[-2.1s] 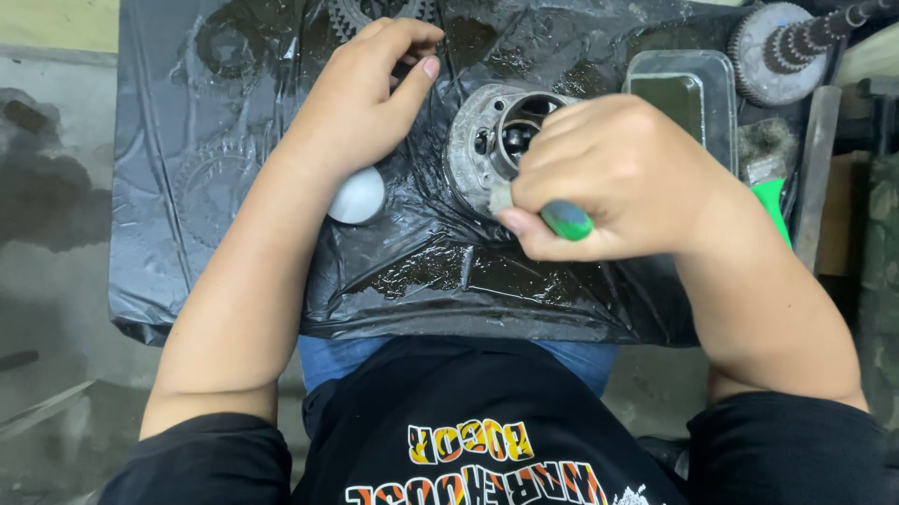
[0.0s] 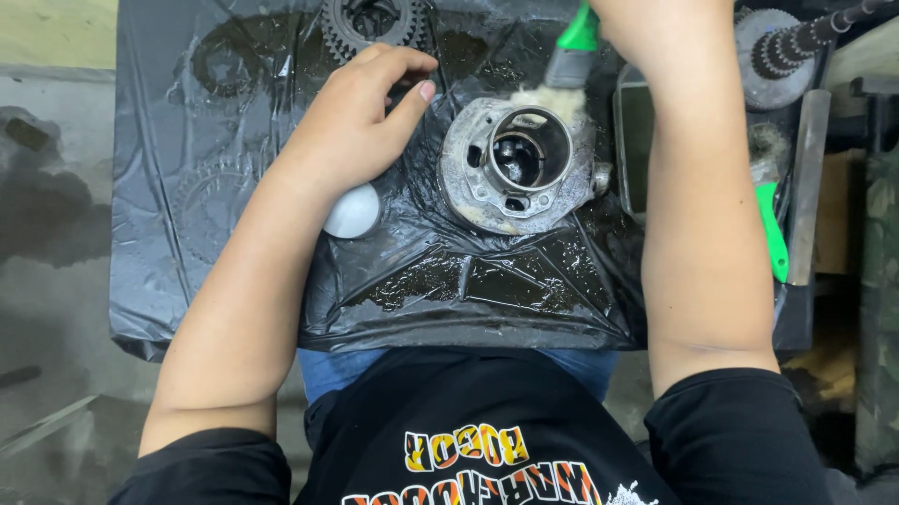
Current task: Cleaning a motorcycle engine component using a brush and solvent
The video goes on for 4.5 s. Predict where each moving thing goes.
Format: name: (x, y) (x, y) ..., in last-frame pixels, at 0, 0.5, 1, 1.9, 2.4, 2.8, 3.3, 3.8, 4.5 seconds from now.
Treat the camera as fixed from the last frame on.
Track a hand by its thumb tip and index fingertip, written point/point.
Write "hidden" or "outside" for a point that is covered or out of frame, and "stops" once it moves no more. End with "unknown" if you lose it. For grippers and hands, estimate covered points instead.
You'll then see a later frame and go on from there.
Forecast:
green-handled paintbrush with pale bristles: hidden hidden (581, 42) (564, 51) (553, 56) stops

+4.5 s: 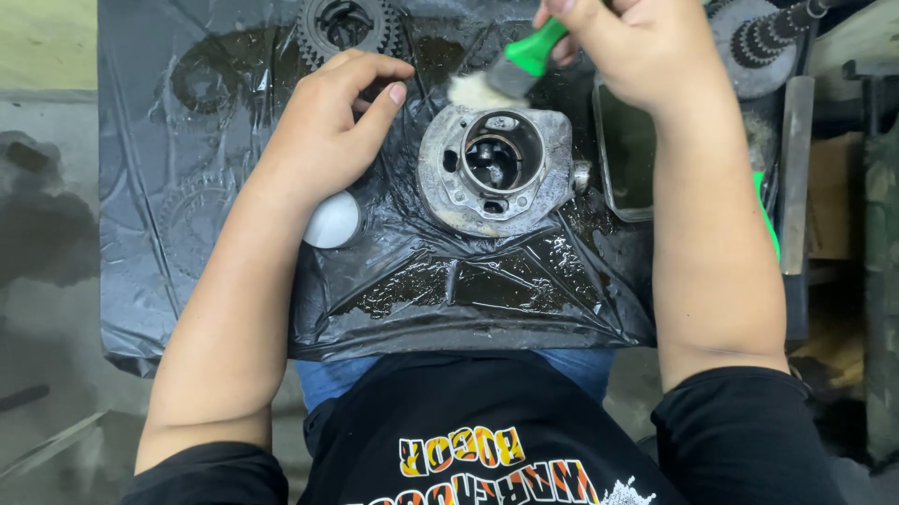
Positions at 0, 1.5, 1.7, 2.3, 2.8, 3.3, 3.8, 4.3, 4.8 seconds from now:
green-handled paintbrush with pale bristles: (530, 55) (546, 51) (527, 44) (549, 47) (512, 50) (508, 50) (510, 49) (515, 46) (536, 30)
right hand: outside/(550, 17) outside/(558, 20) outside/(550, 9) outside/(557, 19) outside/(531, 14) (537, 3)/(526, 17) outside/(527, 16) outside/(537, 12) outside/(570, 23)

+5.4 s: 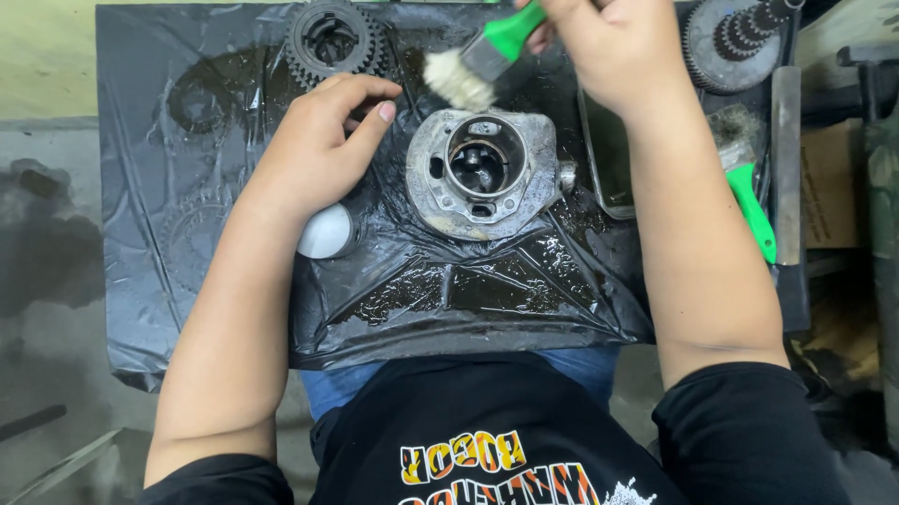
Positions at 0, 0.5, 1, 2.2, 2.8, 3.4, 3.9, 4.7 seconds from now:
green-handled paintbrush with pale bristles: (506, 38) (517, 52) (519, 54) (476, 65) (496, 61) (523, 64) (526, 65) (515, 35)
right hand: outside/(531, 13) outside/(527, 21) outside/(524, 23) (501, 21)/(495, 40) (519, 15)/(514, 28) (528, 8)/(530, 34) (527, 12)/(532, 38) outside/(550, 28)

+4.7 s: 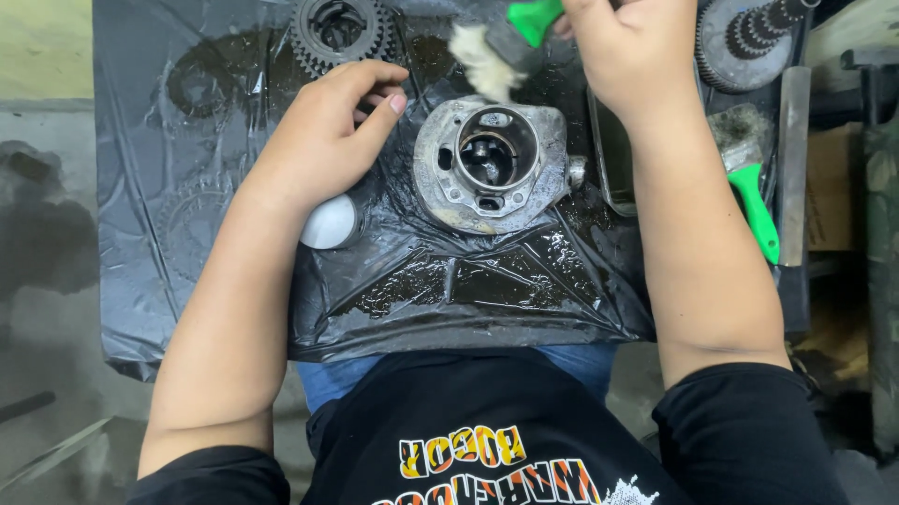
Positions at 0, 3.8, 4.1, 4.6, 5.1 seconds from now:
green-handled paintbrush with pale bristles: (530, 24) hidden (540, 57) (515, 53) (532, 59)

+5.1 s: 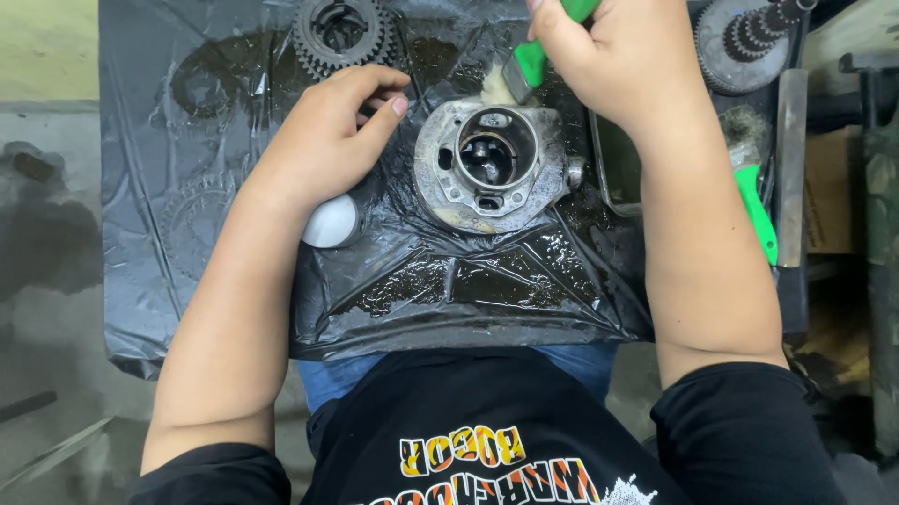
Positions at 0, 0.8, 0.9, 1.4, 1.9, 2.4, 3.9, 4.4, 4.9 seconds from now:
green-handled paintbrush with pale bristles: (531, 60) (538, 62) (519, 60) (509, 63) (507, 55) (523, 55) (529, 59) (503, 58) (530, 54)
right hand: (539, 3)/(539, 40) (546, 14)/(544, 41) (532, 23)/(528, 44) (527, 28)/(520, 41) (518, 32)/(509, 36) (533, 25)/(521, 37) (523, 29)/(530, 43) (514, 31)/(505, 43) (526, 22)/(526, 34)

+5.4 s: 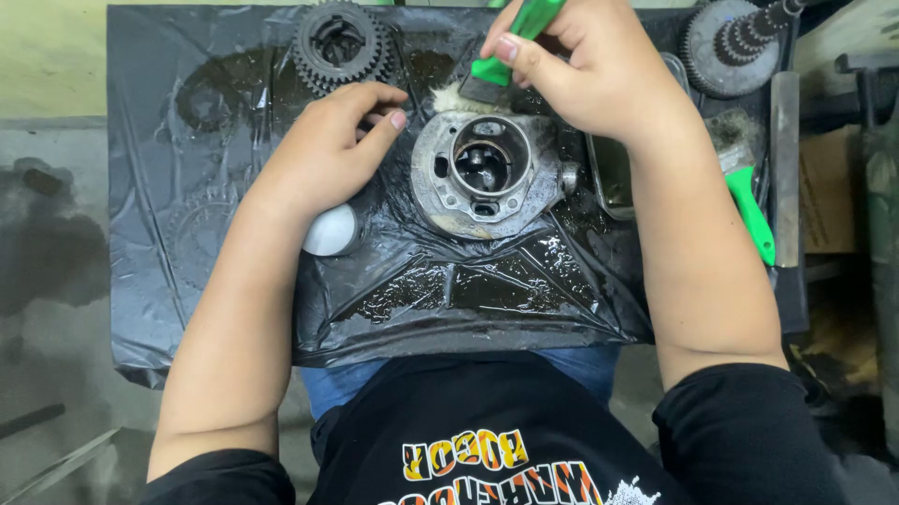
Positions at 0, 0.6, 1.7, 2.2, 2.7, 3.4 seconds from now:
green-handled paintbrush with pale bristles: (494, 67) (491, 63) (520, 62) (489, 56) (518, 64) (521, 58)
right hand: (501, 39)/(493, 52) (508, 32)/(497, 48) (509, 22)/(520, 38) (504, 23)/(492, 42) (513, 25)/(512, 45) (515, 20)/(520, 35)

